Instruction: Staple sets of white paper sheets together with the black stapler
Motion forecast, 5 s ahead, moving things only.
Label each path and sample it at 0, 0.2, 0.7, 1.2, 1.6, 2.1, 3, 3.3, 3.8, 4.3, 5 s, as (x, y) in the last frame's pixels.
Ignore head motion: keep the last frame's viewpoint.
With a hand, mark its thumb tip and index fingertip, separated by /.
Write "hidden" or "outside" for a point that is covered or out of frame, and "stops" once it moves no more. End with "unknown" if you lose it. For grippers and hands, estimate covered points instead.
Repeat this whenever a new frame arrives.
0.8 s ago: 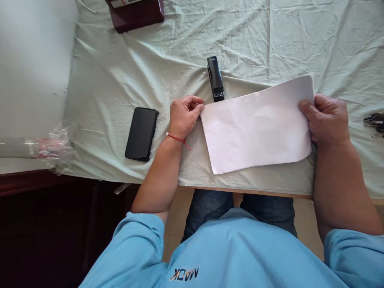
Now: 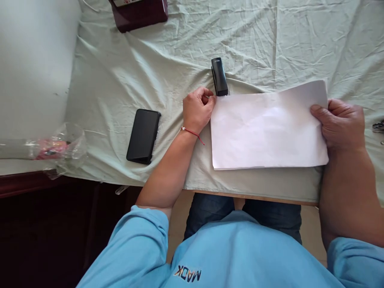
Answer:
stack of white paper sheets: (270, 130) (272, 129) (271, 126) (274, 122) (273, 124) (272, 122) (275, 124) (269, 133) (275, 111) (274, 109) (274, 100)
black stapler: (220, 77) (220, 77) (220, 77) (219, 76) (219, 75) (219, 74) (220, 77) (218, 78) (214, 65) stops
left hand: (219, 92)/(213, 98) (219, 93)/(213, 102) (216, 97)/(212, 91) (220, 99)/(222, 81) (230, 99)/(225, 77) (220, 94)/(223, 85) (216, 98)/(222, 88) (208, 91)/(213, 80) (205, 82)/(213, 91) (222, 106)/(211, 110) (219, 104)/(202, 114)
right hand: (305, 109)/(309, 110) (308, 106)/(311, 106) (310, 105)/(312, 104) (314, 103)/(317, 103) (314, 103)/(315, 103) (317, 102)/(317, 102) (317, 101)/(317, 103) (315, 107)/(311, 107) (333, 97)/(330, 100) (334, 99)/(331, 101) (317, 103)/(320, 97)

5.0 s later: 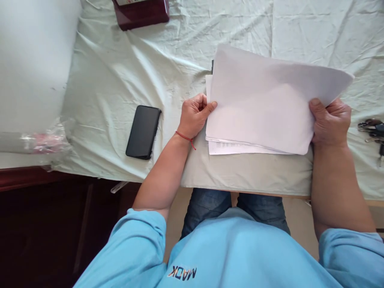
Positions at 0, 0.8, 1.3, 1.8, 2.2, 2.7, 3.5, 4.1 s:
stack of white paper sheets: (270, 100) (275, 88) (276, 82) (281, 79) (283, 76) (283, 76) (273, 93) (280, 97)
left hand: (219, 102)/(203, 112) (218, 101)/(202, 113) (217, 97)/(198, 114) (217, 104)/(208, 111) (225, 113)/(219, 113) (223, 109)/(213, 115) unknown
right hand: (308, 104)/(311, 99) (317, 100)/(315, 96) (320, 98)/(316, 95) (323, 98)/(321, 96) (332, 95)/(325, 97) (331, 96)/(325, 94) (324, 104)/(328, 99) (352, 104)/(341, 99)

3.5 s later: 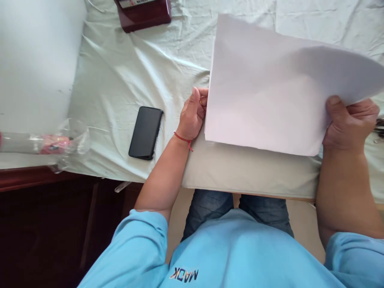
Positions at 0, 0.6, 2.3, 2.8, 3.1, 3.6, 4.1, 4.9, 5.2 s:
stack of white paper sheets: (276, 92) (283, 96) (267, 81) (266, 91) (269, 91) (266, 75) (265, 88) (284, 82) (284, 80)
right hand: (329, 103)/(334, 98) (360, 102)/(348, 97) (305, 113)/(318, 94) (313, 119)/(324, 89) (315, 110)/(310, 110) (312, 115)/(323, 96) (302, 109)/(306, 102) (326, 91)/(329, 94) (327, 92)/(329, 92)

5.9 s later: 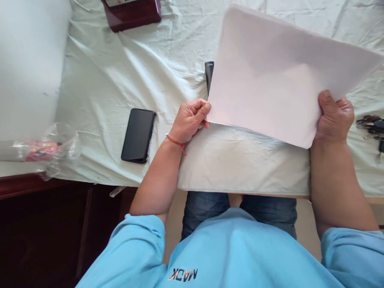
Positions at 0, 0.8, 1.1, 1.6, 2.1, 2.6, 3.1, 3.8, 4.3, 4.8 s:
stack of white paper sheets: (277, 78) (276, 76) (277, 76) (281, 73) (282, 74) (282, 74) (282, 75) (276, 83) (277, 80) (276, 93)
left hand: (215, 104)/(208, 113) (219, 112)/(206, 111) (219, 113)/(207, 106) (221, 116)/(213, 102) (218, 111)/(209, 86) (214, 112)/(212, 91) (214, 119)/(214, 94) (213, 105)/(210, 103) (216, 113)/(216, 106) (212, 109)/(213, 115)
right hand: (321, 90)/(322, 90) (323, 93)/(322, 89) (321, 89)/(323, 87) (324, 90)/(324, 88) (324, 90)/(324, 90) (324, 89)/(325, 90) (325, 90)/(324, 89) (319, 99)/(320, 92) (321, 93)/(323, 91) (320, 90)/(322, 94)

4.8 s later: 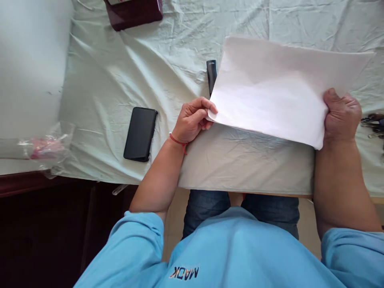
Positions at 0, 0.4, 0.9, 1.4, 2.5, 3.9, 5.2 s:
stack of white paper sheets: (279, 91) (278, 85) (270, 80) (268, 110) (259, 130) (260, 130) (266, 125)
left hand: (214, 107)/(214, 113) (218, 109)/(210, 86) (216, 108)/(213, 105) (207, 111)/(209, 102) (211, 101)/(212, 92) (210, 99)/(209, 103) (211, 93)/(212, 82)
right hand: (324, 88)/(325, 92) (327, 86)/(326, 89) (312, 111)/(320, 98) unknown

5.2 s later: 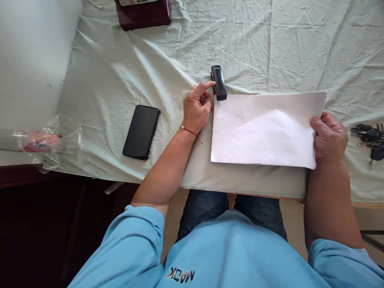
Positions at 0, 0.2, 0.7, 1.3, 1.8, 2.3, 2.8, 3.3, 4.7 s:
stack of white paper sheets: (265, 130) (266, 130) (268, 131) (264, 139) (266, 135) (271, 124) (271, 127) (269, 126) (255, 133)
right hand: (309, 117)/(310, 113) (308, 118)/(310, 114) (311, 117)/(308, 113) (309, 123)/(305, 120) (312, 121)/(306, 119) (322, 117)/(317, 114) (321, 118)/(315, 115) (319, 118)/(313, 116) (300, 121)/(295, 125)

